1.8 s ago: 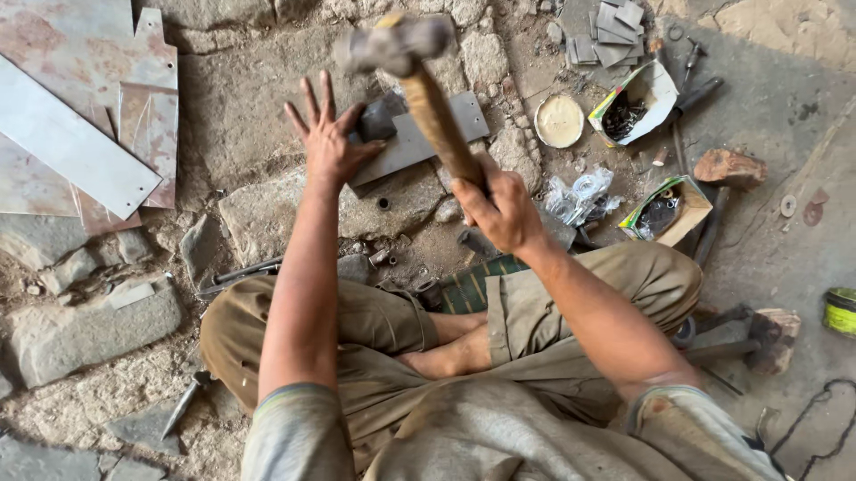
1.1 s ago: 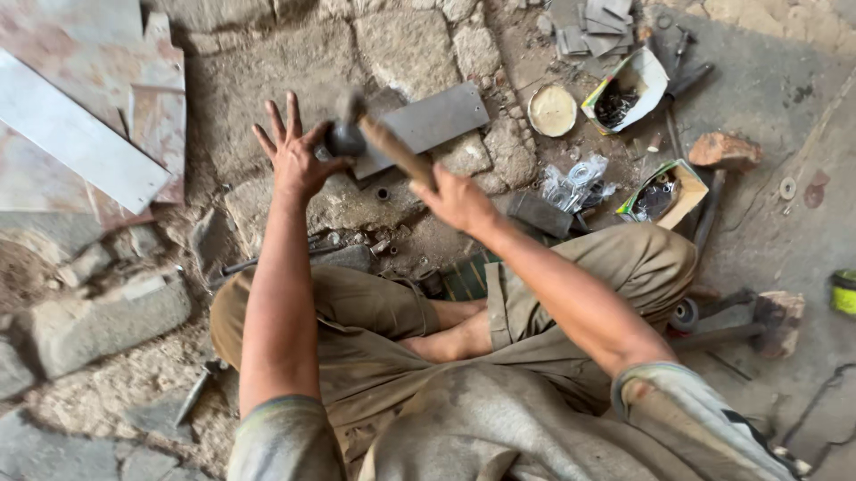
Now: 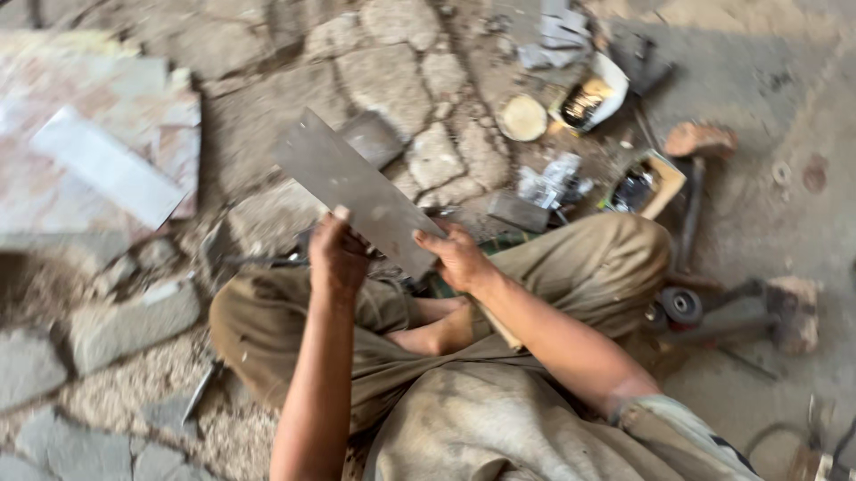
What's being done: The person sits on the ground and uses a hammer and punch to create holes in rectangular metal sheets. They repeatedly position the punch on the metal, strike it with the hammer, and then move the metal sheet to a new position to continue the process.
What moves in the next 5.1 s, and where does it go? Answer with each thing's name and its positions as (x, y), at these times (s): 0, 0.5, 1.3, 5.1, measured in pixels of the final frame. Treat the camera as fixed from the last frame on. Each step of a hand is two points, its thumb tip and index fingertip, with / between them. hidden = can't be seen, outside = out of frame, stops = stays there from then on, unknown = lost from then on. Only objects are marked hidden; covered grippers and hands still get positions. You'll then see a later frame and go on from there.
ball-peen hammer with wooden handle: (492, 318) (492, 318) (454, 270) (459, 262)
long rectangular metal sheet: (358, 194) (212, 206) (140, 176) (140, 176)
left hand: (335, 205)/(340, 204) (169, 218)/(192, 209) (317, 239)/(317, 242) unknown
right hand: (420, 233)/(412, 227) (308, 204)/(305, 197) (441, 273)/(453, 240) (543, 77)/(560, 26)

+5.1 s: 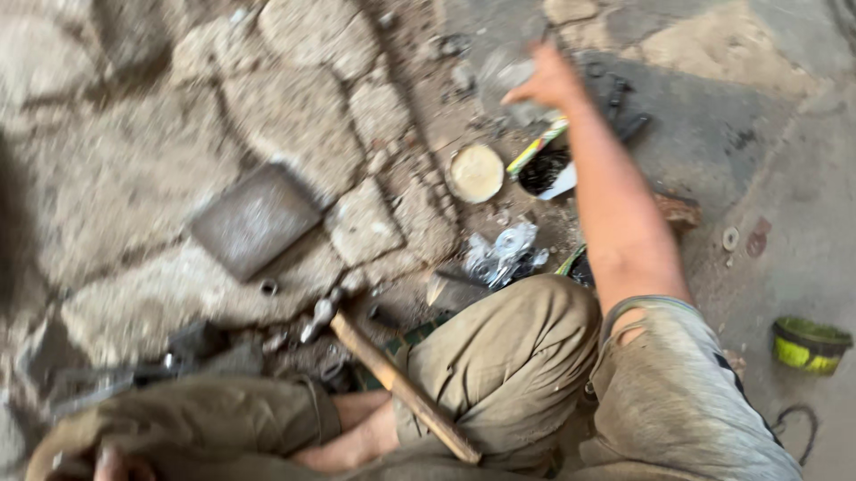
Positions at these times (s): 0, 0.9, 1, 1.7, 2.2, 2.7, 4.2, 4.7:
ball-peen hammer with wooden handle: (388, 374) (388, 374) (388, 374) (388, 374) (388, 374) (388, 374) (401, 337) (350, 348)
square steel anvil block: (254, 220) (272, 201) (267, 203) (219, 210) stops
steel punch: hidden hidden hidden (288, 288) (269, 272) (227, 254) (276, 247) (280, 247)
stack of small metal plates: (508, 77) (378, 246) stops
small tabbed metal plate: hidden hidden hidden (349, 281) (300, 252) (294, 247) hidden hidden
right hand: (502, 99)/(526, 38) (422, 236)/(445, 191) (418, 254)/(436, 210) (364, 285)/(354, 262) (320, 260)/(319, 249) (306, 249)/(306, 241) (395, 340)/(411, 318) (376, 352)/(389, 318)

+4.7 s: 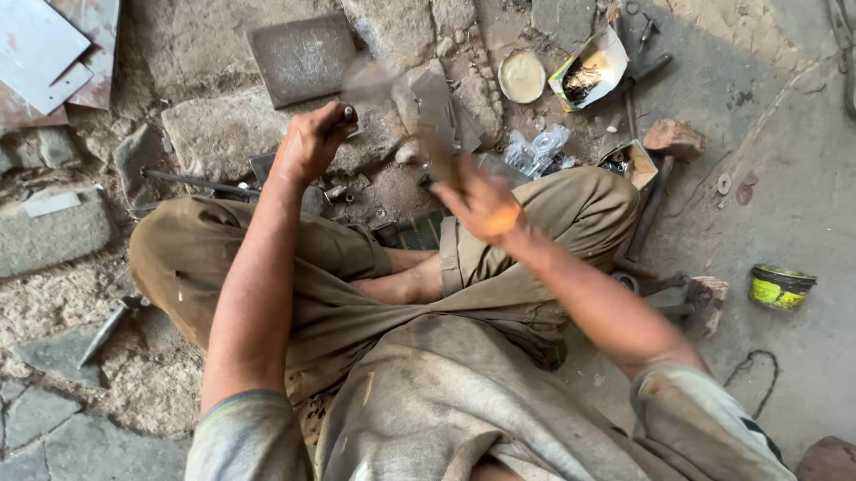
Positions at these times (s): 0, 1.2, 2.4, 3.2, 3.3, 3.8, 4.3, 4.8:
ball-peen hammer with wooden handle: (435, 154) (451, 223) (451, 223) (697, 119) (550, 125) (482, 147) (507, 140) (468, 176)
steel punch: (344, 119) (278, 121) (342, 117) (334, 109) (335, 109) (352, 108) (330, 105) (353, 115)
left hand: (349, 126)/(342, 120) (276, 109)/(274, 105) (354, 119)/(336, 120) (351, 118)/(336, 114) (351, 117)/(336, 115) (360, 121)/(357, 115) (346, 115)/(337, 113) (359, 124)/(350, 120)
right hand: (442, 184)/(452, 164) (359, 124)/(359, 123) (417, 181)/(435, 171) (618, 187)/(598, 150) (532, 194)/(513, 175) (497, 201)/(487, 200) (517, 196)/(493, 194) (483, 211)/(472, 215)

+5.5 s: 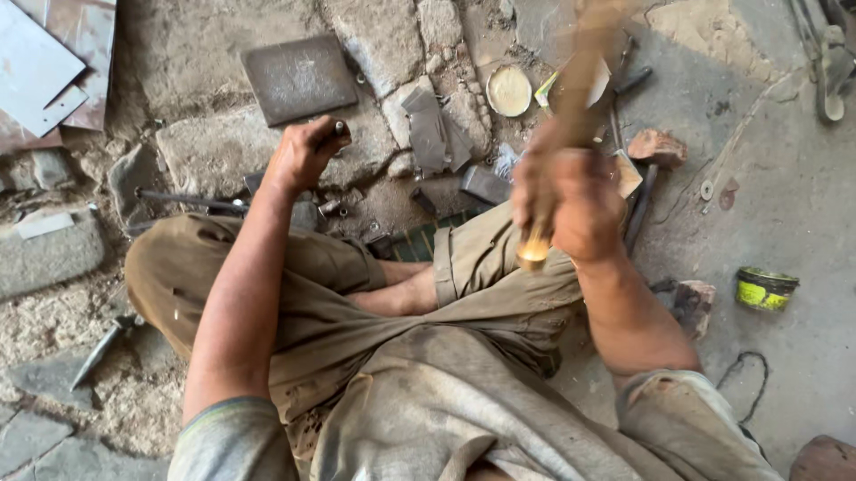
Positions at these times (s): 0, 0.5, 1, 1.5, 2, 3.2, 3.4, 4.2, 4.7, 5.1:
ball-peen hammer with wooden handle: (575, 107) (431, 179) (412, 228) (412, 228) (412, 228) (413, 224) (462, 169) (413, 156) (432, 227) (436, 245)
steel punch: (337, 131) (293, 115) (187, 122) (339, 146) (272, 145) (325, 127) (330, 125) (332, 133) (264, 135) (294, 145)
small tabbed metal plate: hidden (312, 133) (226, 144) (216, 143) stops
small tabbed metal plate: hidden hidden hidden (375, 152) (336, 139) hidden hidden hidden (328, 137) (329, 142)
left hand: (344, 138)/(338, 131) (298, 124)/(297, 120) (203, 125)/(202, 115) (350, 160)/(349, 147) (291, 147)/(298, 148) (340, 140)/(333, 131) (344, 135)/(334, 128) (336, 139)/(335, 136) (284, 130)/(285, 126) (317, 150)/(315, 154)
right hand: (555, 179)/(512, 177) (439, 201)/(435, 215) (429, 169)/(444, 146) (370, 137)/(371, 127) (346, 138)/(343, 132) (402, 223)/(405, 237) (470, 210)/(467, 207) (428, 194)/(444, 196) (422, 204)/(431, 206) (339, 140)/(334, 134)

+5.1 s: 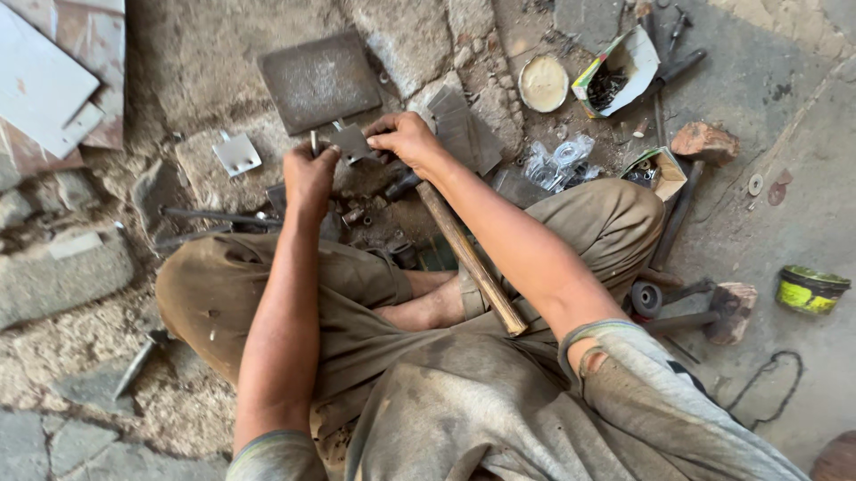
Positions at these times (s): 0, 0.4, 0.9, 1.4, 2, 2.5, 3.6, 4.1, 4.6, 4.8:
ball-peen hammer with wooden handle: (461, 247) (461, 247) (461, 247) (461, 247) (461, 247) (467, 212) (464, 209) (444, 242) stops
steel punch: (314, 143) (306, 149) (280, 145) (322, 136) (339, 129) (338, 137) (292, 124) (177, 134) (359, 147) (327, 153)
small tabbed metal plate: (350, 142) (341, 148) (341, 151) (349, 150) (355, 155) (355, 155) (313, 135) (225, 156) stops
small rectangular metal plate: hidden hidden hidden hidden hidden hidden hidden hidden (424, 157) (362, 155)
left hand: (338, 148)/(336, 151) (326, 155)/(329, 161) (288, 141)/(288, 130) (319, 129)/(312, 128) (353, 136)/(340, 132) (354, 143)/(346, 133) (300, 133)/(300, 125) (191, 131)/(185, 117) (372, 165)/(355, 130) (354, 158)/(345, 147)
right hand: (361, 139)/(356, 132) (358, 150)/(353, 142) (358, 154)/(355, 146) (356, 152)/(353, 146) (401, 152)/(409, 137) (465, 230)/(473, 217) (462, 224)/(461, 226) (450, 172)/(476, 161) (454, 145)/(452, 130) (392, 130)/(386, 117)

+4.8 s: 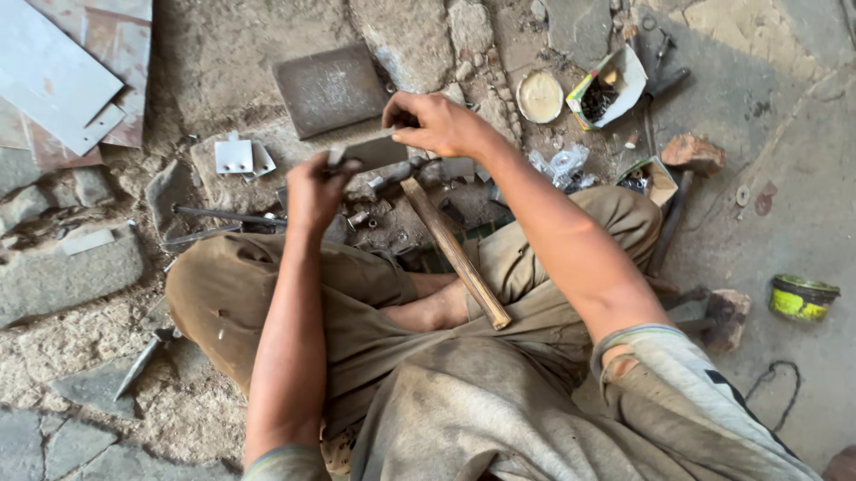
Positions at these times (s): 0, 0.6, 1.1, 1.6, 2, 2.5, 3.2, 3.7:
ball-peen hammer with wooden handle: (448, 244) (448, 244) (448, 244) (448, 244) (448, 244) (776, 168) (428, 177) (467, 241)
steel punch: (334, 159) (306, 161) (323, 143) (328, 146) (352, 138) (352, 137) (356, 150) (308, 131)
small rectangular metal plate: (374, 151) (357, 123) (359, 132) stops
left hand: (360, 165)/(351, 154) (316, 161)/(321, 155) (329, 140)/(317, 134) (339, 142)/(327, 141) (368, 144)/(347, 142) (366, 145)/(349, 143) (368, 150)/(355, 146) (316, 130)/(311, 126)
right hand: (397, 138)/(392, 126) (371, 141)/(370, 133) (368, 147)/(366, 136) (366, 151)/(366, 140) (418, 184)/(441, 164) (660, 222)/(632, 188) (458, 212)/(469, 208) (451, 207)/(458, 196)

